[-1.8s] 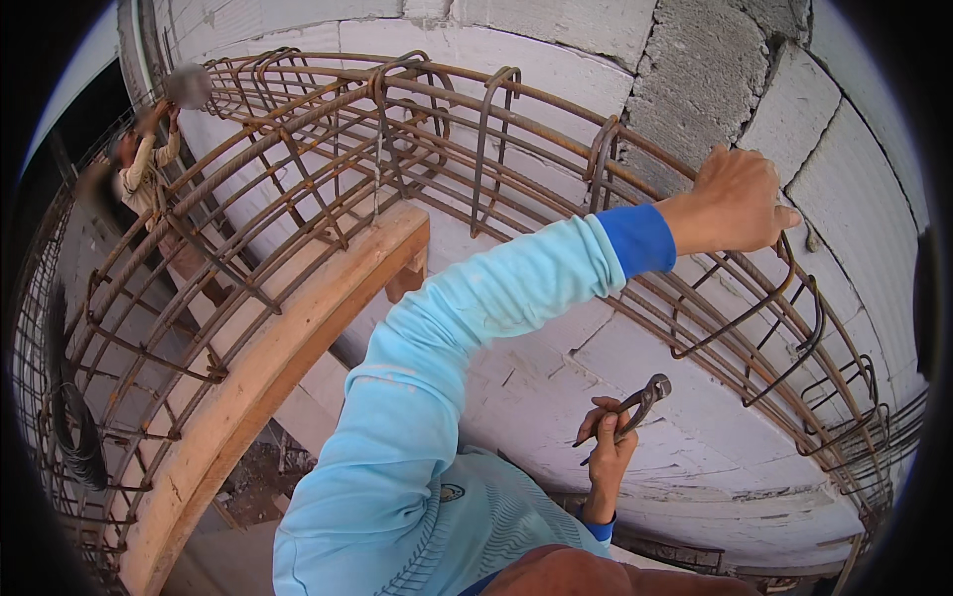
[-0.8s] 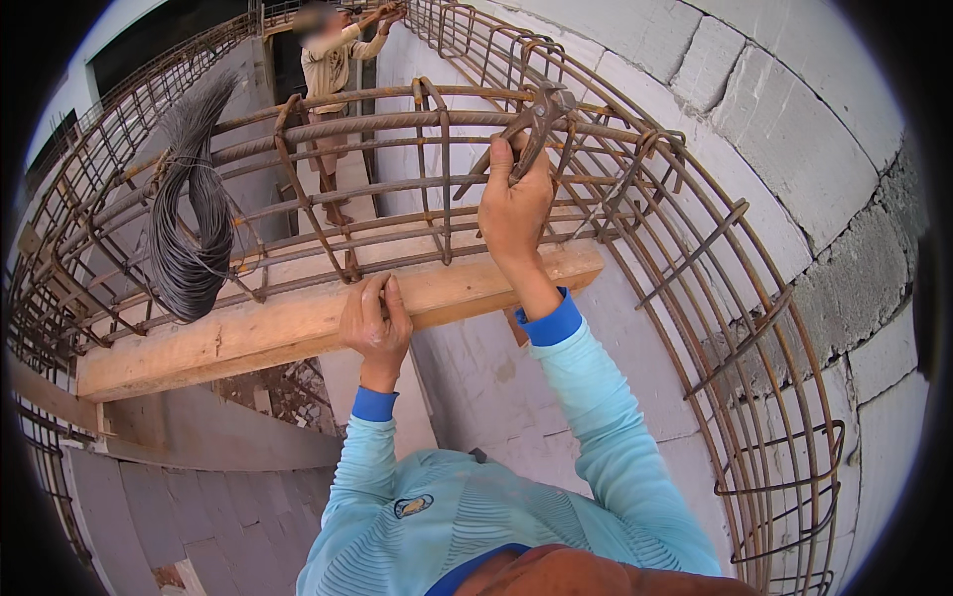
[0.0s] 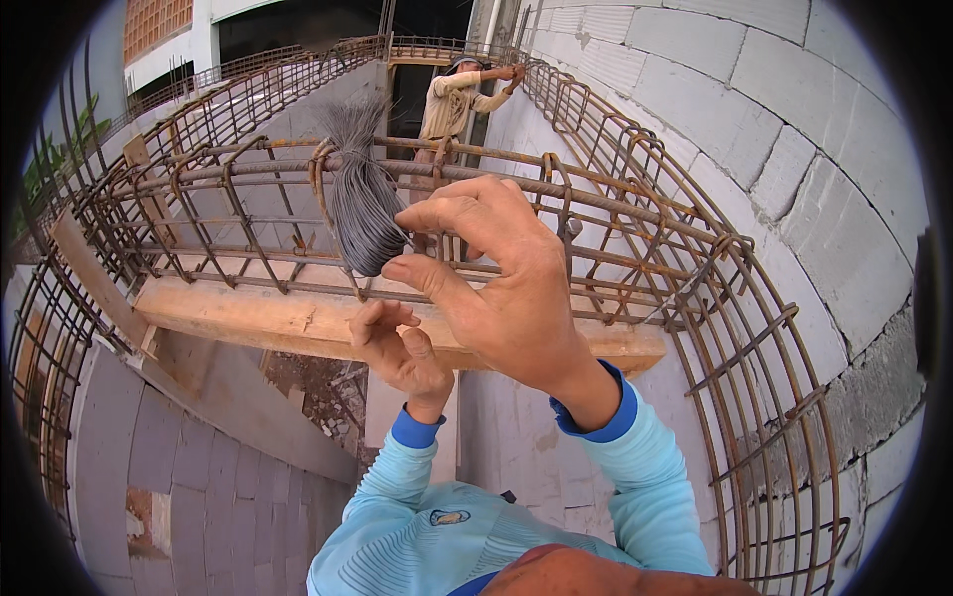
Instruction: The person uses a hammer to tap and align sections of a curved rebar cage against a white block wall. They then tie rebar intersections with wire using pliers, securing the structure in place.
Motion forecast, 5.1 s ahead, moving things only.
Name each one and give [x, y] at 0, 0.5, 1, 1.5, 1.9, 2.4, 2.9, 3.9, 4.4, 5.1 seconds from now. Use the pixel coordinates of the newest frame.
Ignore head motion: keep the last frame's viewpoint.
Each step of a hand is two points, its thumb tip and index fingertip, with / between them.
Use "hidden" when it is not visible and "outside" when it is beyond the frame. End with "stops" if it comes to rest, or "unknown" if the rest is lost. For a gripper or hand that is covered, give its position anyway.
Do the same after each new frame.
thin strand of tie wire: hidden [421, 233] [437, 227] [536, 222] [652, 430] [628, 517] [643, 532] [640, 579] [628, 578] outside
left hand: [420, 333]/[376, 305] [433, 243]/[368, 209] [431, 240]/[374, 217] [415, 239]/[362, 216] [609, 379]/[633, 345] [698, 497]/[704, 503] [723, 466]/[729, 484] [655, 563]/[632, 570] [627, 556]/[614, 552] [651, 595]/[626, 595]
right hand: [410, 266]/[414, 218] [450, 245]/[440, 221] [455, 239]/[458, 227] [654, 237]/[646, 225] [755, 478]/[749, 469] [574, 550]/[580, 547] [566, 588]/[559, 580] [641, 589]/[640, 590] outside outside

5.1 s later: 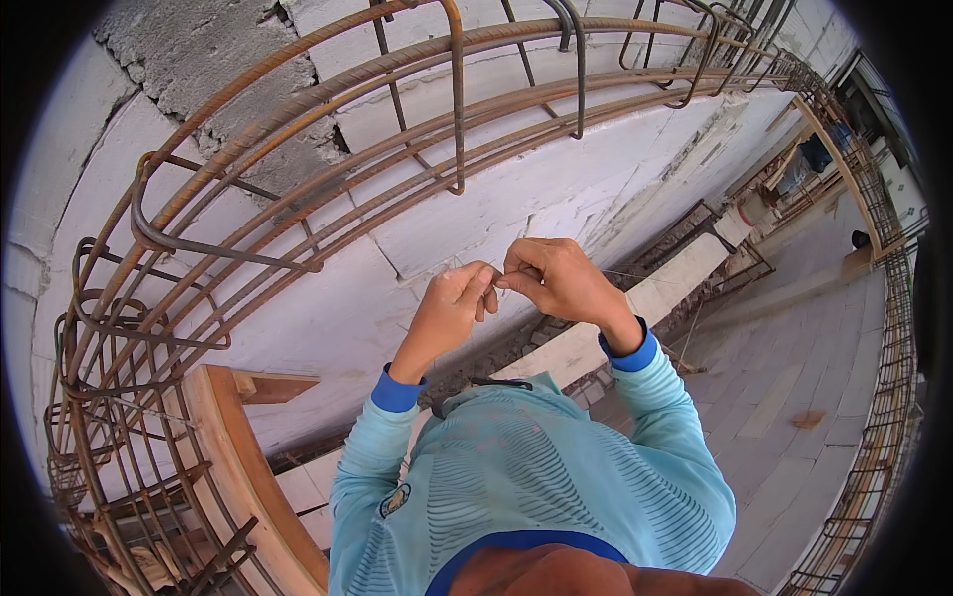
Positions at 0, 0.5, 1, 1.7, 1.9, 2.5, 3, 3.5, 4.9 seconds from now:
thin strand of tie wire: [497, 277] [504, 247] [469, 235] [480, 265] [460, 230] [491, 212] [458, 289] [473, 239] [530, 193]
left hand: [493, 269]/[497, 292] [500, 252]/[512, 281] [393, 199]/[414, 221] [398, 192]/[428, 205] [416, 193]/[445, 215] [485, 212]/[501, 234] [422, 167]/[454, 197] [426, 165]/[468, 176] [514, 219]/[528, 240]
right hand: [509, 278]/[516, 275] [513, 239]/[508, 245] [490, 293]/[477, 293] [514, 320]/[498, 325] [539, 282]/[529, 264] [500, 212]/[509, 216] [466, 269]/[451, 248] [494, 262]/[497, 255] [551, 172]/[554, 172]

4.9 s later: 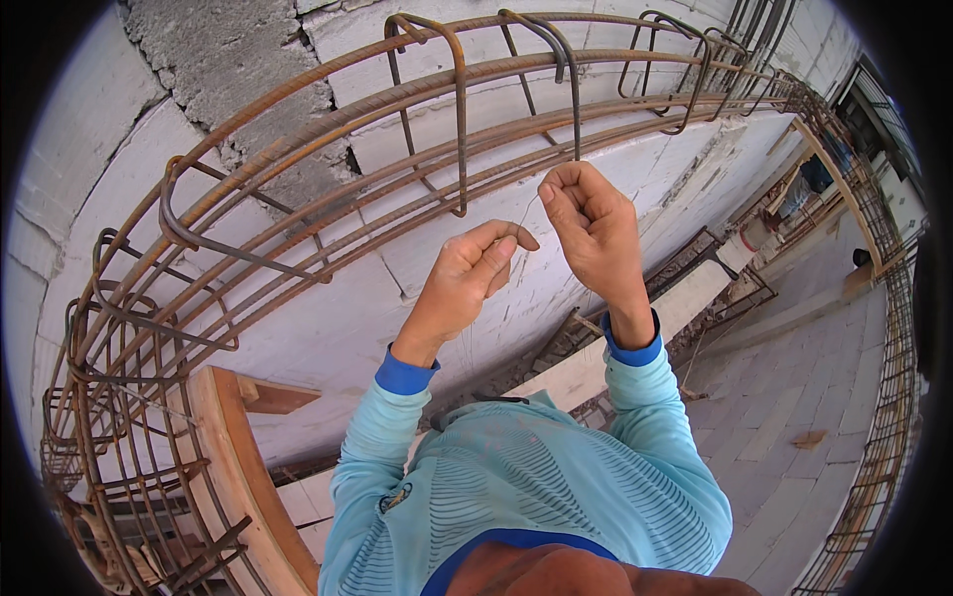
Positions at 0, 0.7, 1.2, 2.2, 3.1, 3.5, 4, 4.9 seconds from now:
thin strand of tie wire: [527, 216] [483, 275] [462, 286] [478, 295] [459, 292] [442, 301] [479, 272] [476, 291]
left hand: [512, 240]/[525, 261] [444, 198]/[469, 214] [412, 197]/[439, 214] [480, 254]/[486, 262] [413, 238]/[426, 260] [418, 231]/[433, 248] [424, 248]/[438, 264] [413, 217]/[440, 227]
right hand: [546, 196]/[550, 196] [484, 272]/[471, 272] [452, 338]/[444, 298] [463, 310]/[456, 313] [474, 326]/[469, 332] [461, 338]/[450, 320] [502, 273]/[499, 266] [515, 339]/[501, 339]

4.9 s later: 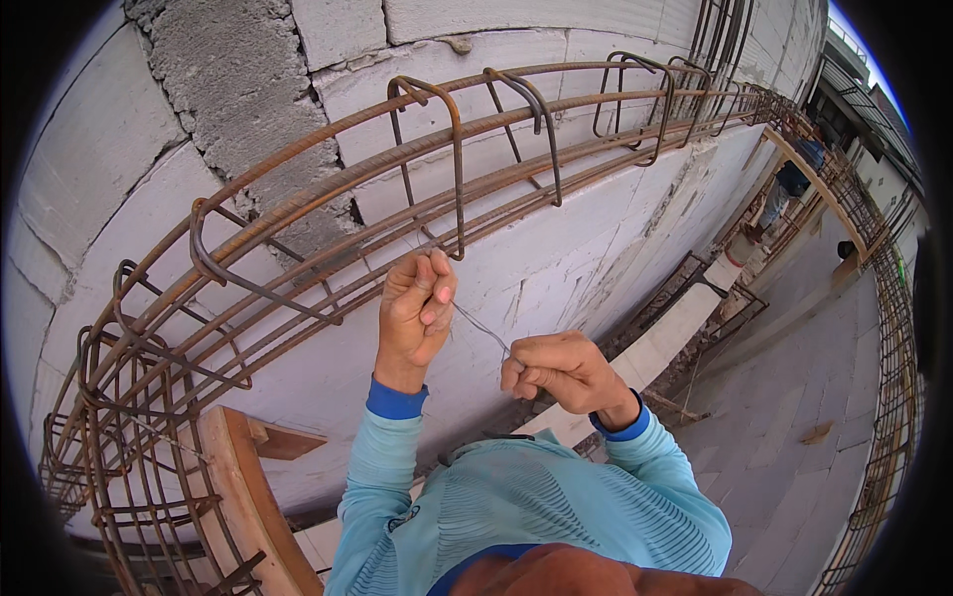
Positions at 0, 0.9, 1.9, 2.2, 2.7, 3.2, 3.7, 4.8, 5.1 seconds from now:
thin strand of tie wire: [478, 323] [461, 323] [434, 327] [462, 302] [442, 321] [438, 342] [466, 306] [413, 128] [385, 94]
left hand: [418, 260]/[443, 268] [410, 239]/[441, 249] [386, 226]/[414, 233] [395, 249]/[420, 255] [400, 238]/[421, 247] [400, 228]/[419, 242] [363, 237]/[377, 243] [317, 68]/[312, 75] [366, 90]/[336, 123]
right hand: [517, 364]/[503, 366] [490, 371]/[477, 377] [471, 402]/[460, 390] [500, 320]/[490, 319] [491, 357]/[474, 352] [496, 389]/[483, 386] [539, 369]/[530, 374] [522, 98]/[501, 90] [440, 99]/[439, 100]

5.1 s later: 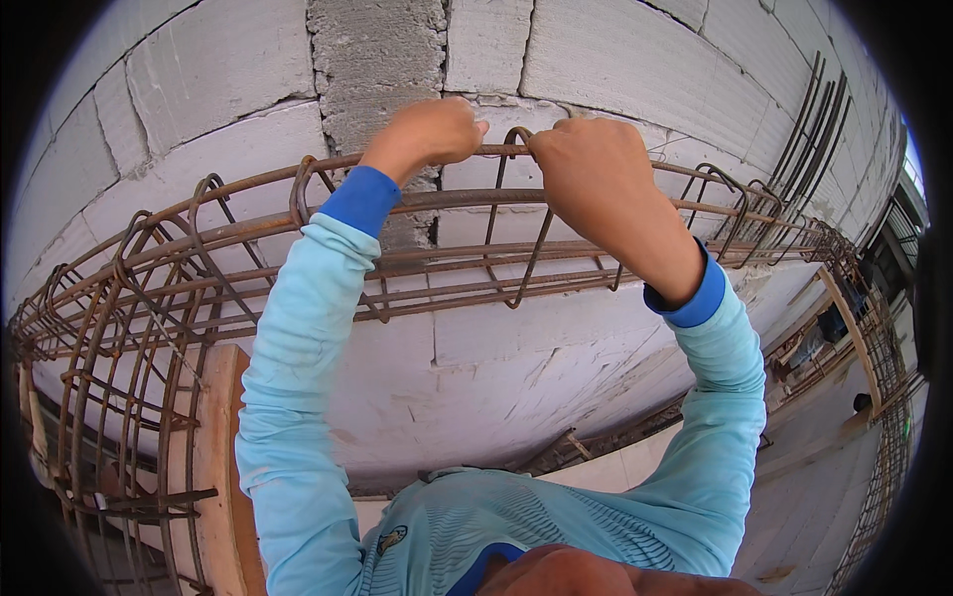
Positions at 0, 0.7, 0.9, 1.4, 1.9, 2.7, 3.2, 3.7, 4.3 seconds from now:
thin strand of tie wire: [503, 137] [500, 145] [503, 147] [503, 149] [504, 114] [509, 114] [514, 110] stops
left hand: [486, 127]/[449, 144] [484, 133]/[484, 160] [492, 133]/[494, 149] [496, 132]/[487, 135] [504, 127]/[496, 128] [521, 116]/[500, 130] [520, 120]/[506, 129] stops
right hand: [551, 161]/[550, 161] [543, 163]/[521, 153] [538, 168]/[531, 167] [528, 184]/[535, 192] [532, 127]/[533, 125] [523, 113]/[525, 108] [525, 112]/[530, 116] [523, 110]/[521, 122] [522, 113]/[522, 119]

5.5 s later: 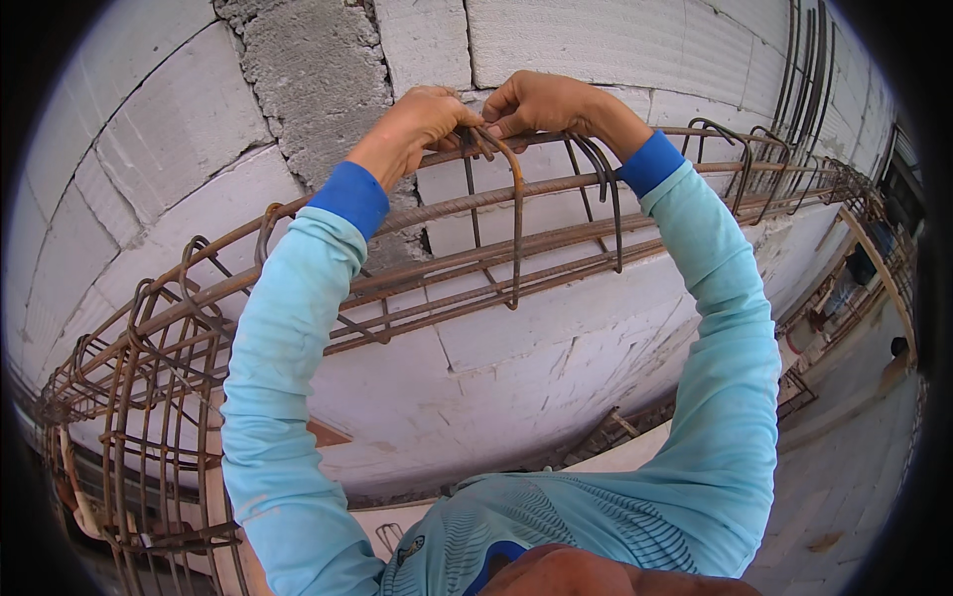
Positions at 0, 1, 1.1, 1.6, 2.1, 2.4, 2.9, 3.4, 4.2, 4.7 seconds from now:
thin strand of tie wire: [481, 127] [491, 142] [489, 144] [487, 141] [481, 145] [486, 138] [473, 108] [463, 105] [469, 98] [466, 112]
left hand: [479, 114]/[469, 121] [493, 115]/[483, 120] [492, 113]/[483, 119] [489, 112]/[482, 118] [492, 115]/[484, 119] [490, 115]/[481, 120] [469, 120]/[466, 119] [477, 120]/[458, 122] [476, 109]/[472, 109] [468, 103]/[467, 100]
right hand: [484, 131]/[489, 132] [495, 163]/[525, 175] [495, 166]/[528, 175] [499, 178]/[508, 183] [495, 180]/[494, 183] [511, 163]/[513, 166] [488, 102]/[492, 98] [467, 103]/[472, 97] [477, 94]/[477, 99] [494, 112]/[466, 109]

